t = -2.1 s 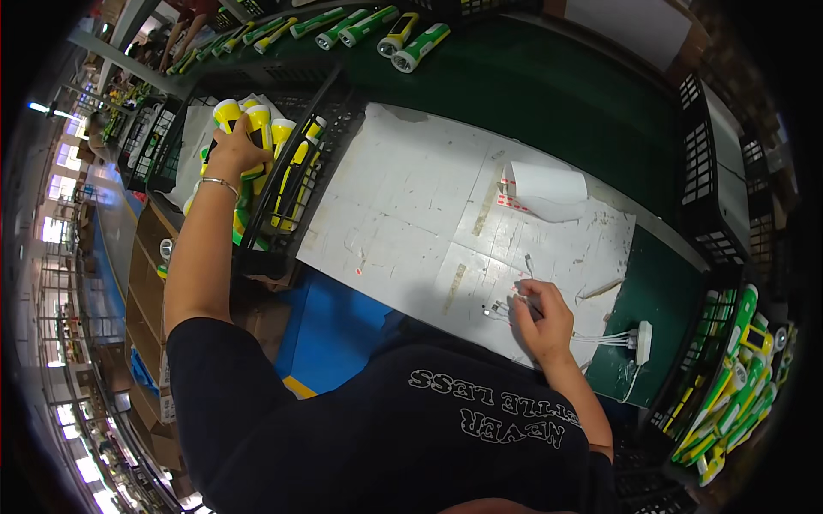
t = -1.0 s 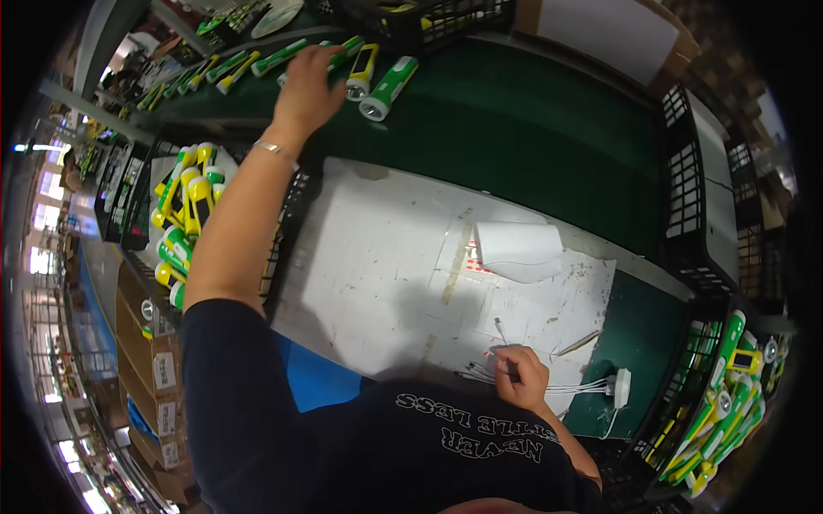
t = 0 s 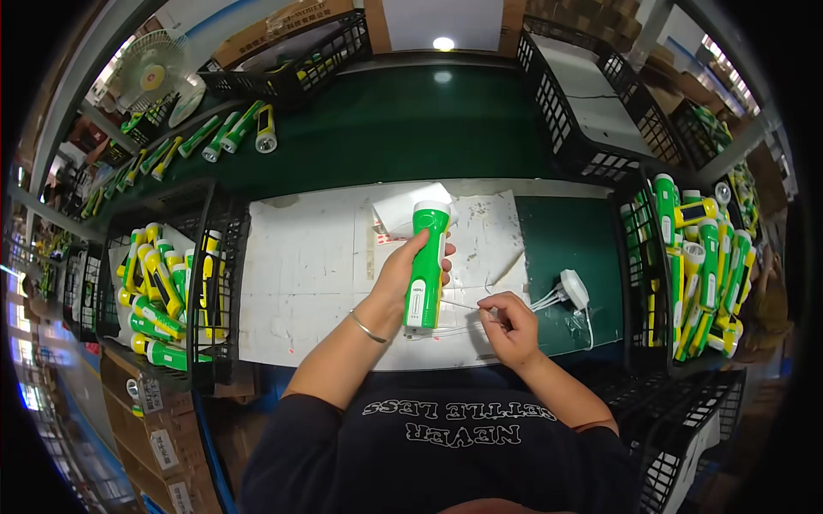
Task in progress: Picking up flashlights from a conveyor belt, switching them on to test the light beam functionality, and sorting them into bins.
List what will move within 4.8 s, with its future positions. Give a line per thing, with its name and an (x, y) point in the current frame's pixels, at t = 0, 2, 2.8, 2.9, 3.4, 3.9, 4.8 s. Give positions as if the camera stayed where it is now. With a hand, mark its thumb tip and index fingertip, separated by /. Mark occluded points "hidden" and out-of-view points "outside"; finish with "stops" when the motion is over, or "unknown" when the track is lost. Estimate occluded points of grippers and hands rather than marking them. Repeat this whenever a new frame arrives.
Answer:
green and yellow flashlight: (426, 263) (423, 284) (405, 285) (399, 279) (424, 265) (376, 239) hidden
white multi-head charging cable: (489, 310) (477, 326) (477, 326) (478, 323) (481, 321) (473, 312) (500, 315)
thin metal tool: (496, 316) hidden hidden hidden (463, 263) (464, 275) hidden
left hand: (424, 230)/(445, 236) (432, 256)/(439, 250) (398, 325)/(397, 287) (402, 313)/(396, 276) (424, 303)/(409, 263) (382, 269)/(353, 233) (536, 397)/(561, 376)
right hand: (482, 317)/(482, 304) (440, 299)/(466, 303) (441, 295)/(442, 258) (431, 289)/(437, 268) (447, 277)/(451, 278) (451, 289)/(457, 290) (370, 396)/(371, 383)

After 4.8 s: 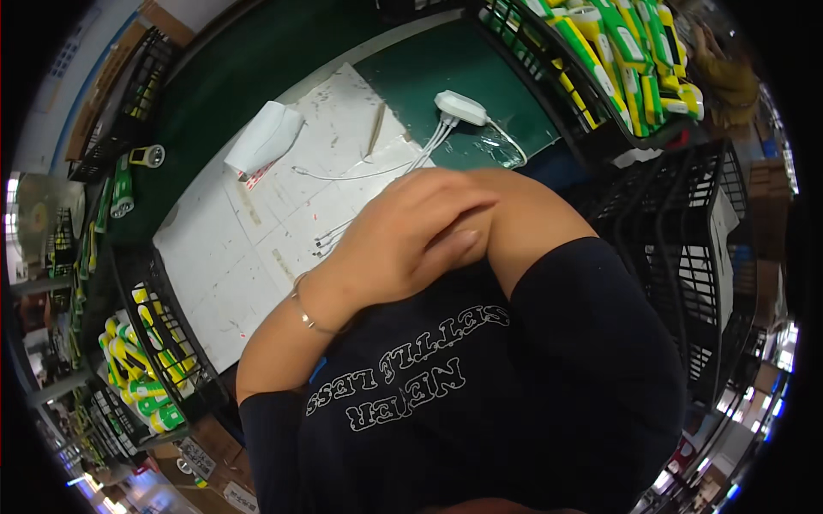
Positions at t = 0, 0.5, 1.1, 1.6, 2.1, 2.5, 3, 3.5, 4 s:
green and yellow flashlight: (145, 157) (145, 157) (145, 157) (145, 157) (150, 150) (161, 130) (291, 184) (300, 189) (280, 195)
thin metal tool: hidden hidden hidden (328, 322) (372, 227) (369, 243) (403, 211) (336, 190) hidden
left hand: (461, 240)/(474, 198) (474, 246)/(499, 228) (482, 252)/(508, 214) (345, 197)/(348, 172) (190, 144)/(162, 132) (139, 150)/(138, 143) (269, 156)/(296, 151) (284, 164)/(299, 158) (229, 177)/(284, 162)
right hand: (337, 334)/(333, 322) (334, 337)/(329, 326) (323, 336)/(314, 327) (335, 318)/(327, 312) (359, 238)/(353, 234) (353, 255)/(347, 253) (382, 225)/(377, 220) (355, 196)/(355, 188) (370, 288)/(379, 271)

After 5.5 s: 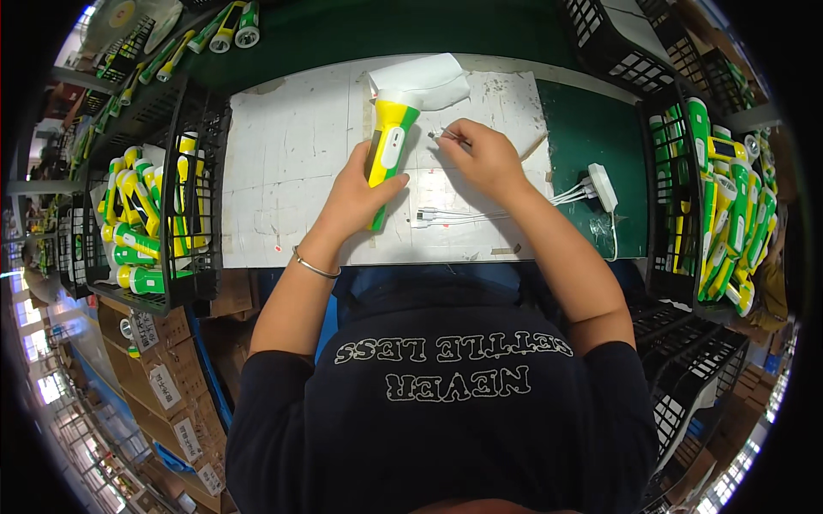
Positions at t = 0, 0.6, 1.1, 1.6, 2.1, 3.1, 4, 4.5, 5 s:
green and yellow flashlight: (388, 154) (438, 141) (391, 139) (273, 127) (147, 182) hidden hidden hidden hidden
green and yellow flashlight: (248, 23) (248, 23) (248, 23) (248, 23) (248, 23) (330, 19) (445, 153) (459, 163) (418, 149)
white multi-head charging cable: (495, 209) (496, 211) (498, 212) (479, 210) (522, 207) (506, 220) stops
thin metal tool: (457, 139) (479, 140) (480, 170) (495, 177) (463, 197) hidden hidden hidden hidden
left hand: (406, 181)/(384, 148) (431, 176)/(412, 127) (403, 153)/(393, 128) (272, 171)/(259, 129) (156, 178)/(132, 169) (271, 29)/outside (438, 111)/(464, 130) (460, 127)/(470, 122) (382, 95)/(427, 104)
right hand: (437, 146)/(445, 141) (455, 152)/(460, 161) (458, 180)/(468, 184) (469, 179)/(474, 171) (438, 205)/(441, 193) (462, 150)/(449, 134) (462, 209)/(458, 212) (471, 206)/(483, 203) (444, 252)/(443, 244)

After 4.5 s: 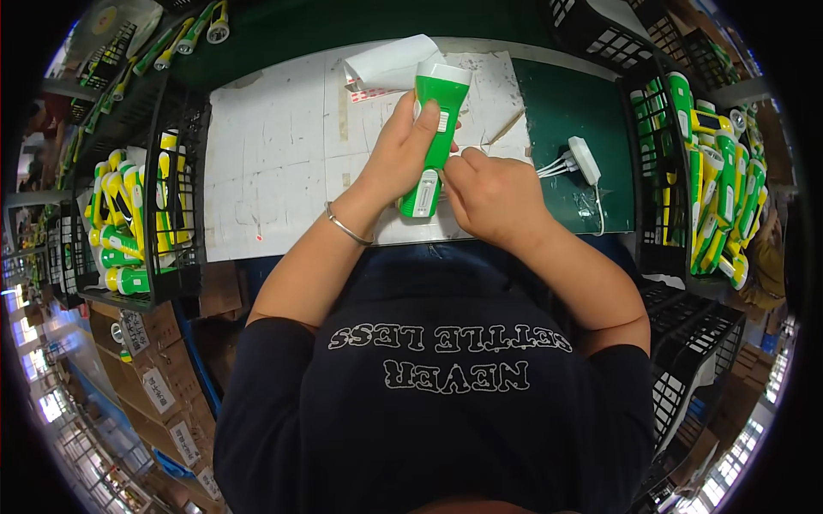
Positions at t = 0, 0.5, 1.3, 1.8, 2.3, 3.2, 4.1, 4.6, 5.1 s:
green and yellow flashlight: (433, 139) (392, 127) (430, 125) (399, 158) (412, 44) hidden (100, 316) stops
green and yellow flashlight: (219, 22) (219, 22) (219, 22) (219, 22) (219, 22) (219, 22) (219, 22) (240, 12) (135, 14)
left hand: (432, 103)/(444, 100) (354, 77)/(400, 84) (429, 157)/(425, 109) (370, 205)/(373, 165) (322, 84)/(329, 18) unknown
right hand: (448, 182)/(460, 178) (422, 229)/(421, 220) (454, 150)/(453, 104) (442, 178)/(426, 110) (478, 106)/outside (582, 5)/outside (464, 54)/(462, 26) (502, 119)/(505, 90) (488, 104)/(483, 79)

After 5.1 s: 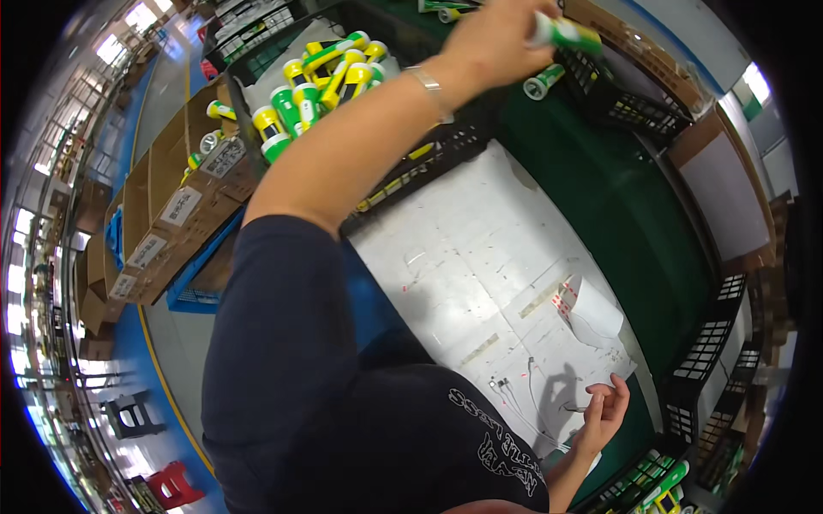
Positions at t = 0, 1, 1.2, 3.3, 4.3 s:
green and yellow flashlight: (566, 35) (553, 251) (578, 258) (541, 291) (562, 377)
left hand: (534, 51)/(532, 18) (226, 87)/(221, 87) (245, 115)/(239, 116) (548, 272)/(567, 284) (587, 363)/(582, 374)
right hand: (595, 395)/(611, 377) (576, 323)/(561, 290) (600, 327)/(582, 308) (545, 355)/(515, 336) (560, 419)/(563, 416)

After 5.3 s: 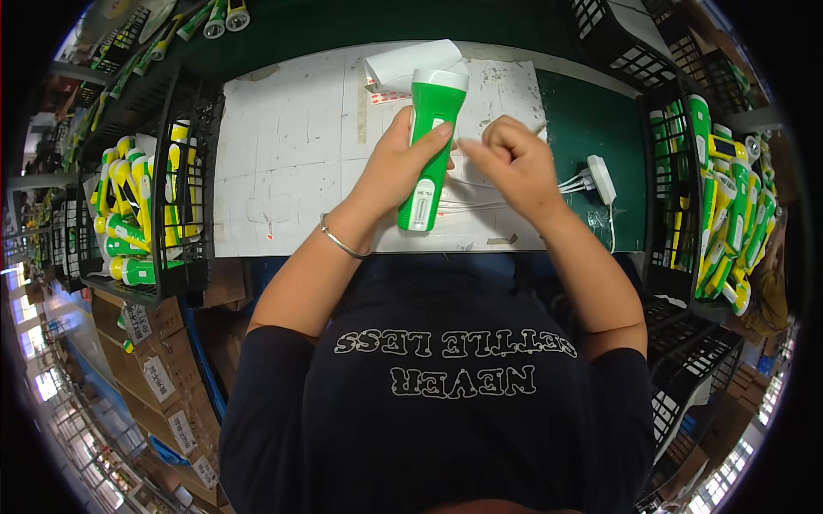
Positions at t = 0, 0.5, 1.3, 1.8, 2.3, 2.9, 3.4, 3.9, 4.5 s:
green and yellow flashlight: (430, 150) (437, 160) (411, 137) (432, 127) (366, 95) (209, 150) (142, 192) stops
green and yellow flashlight: (237, 14) (237, 14) (237, 14) (237, 14) (237, 14) (237, 14) (250, 2) (390, 63) (444, 116)
white multi-head charging cable: (489, 200) (489, 200) (491, 199) (492, 197) (487, 193) (496, 189) (494, 194) (501, 185) (515, 189)
thin metal tool: hidden hidden (474, 136) (486, 132) (488, 143) (474, 175) (482, 168) (502, 167) (516, 179)
left hand: (447, 126)/(442, 115) (382, 199)/(383, 164) (417, 180)/(396, 138) (427, 167)/(408, 115) (380, 131)/(346, 88) (149, 116)/(120, 107) (277, 22)/(263, 1) (369, 20)/(408, 36) (442, 74)/(465, 93)
right hand: (457, 152)/(503, 163) (490, 181)/(477, 112) (450, 152)/(457, 155) (460, 146)/(468, 155) (465, 157)/(475, 166) (448, 182)/(449, 163) (459, 173)/(458, 155) (476, 168)/(471, 155) (503, 183)/(495, 180)

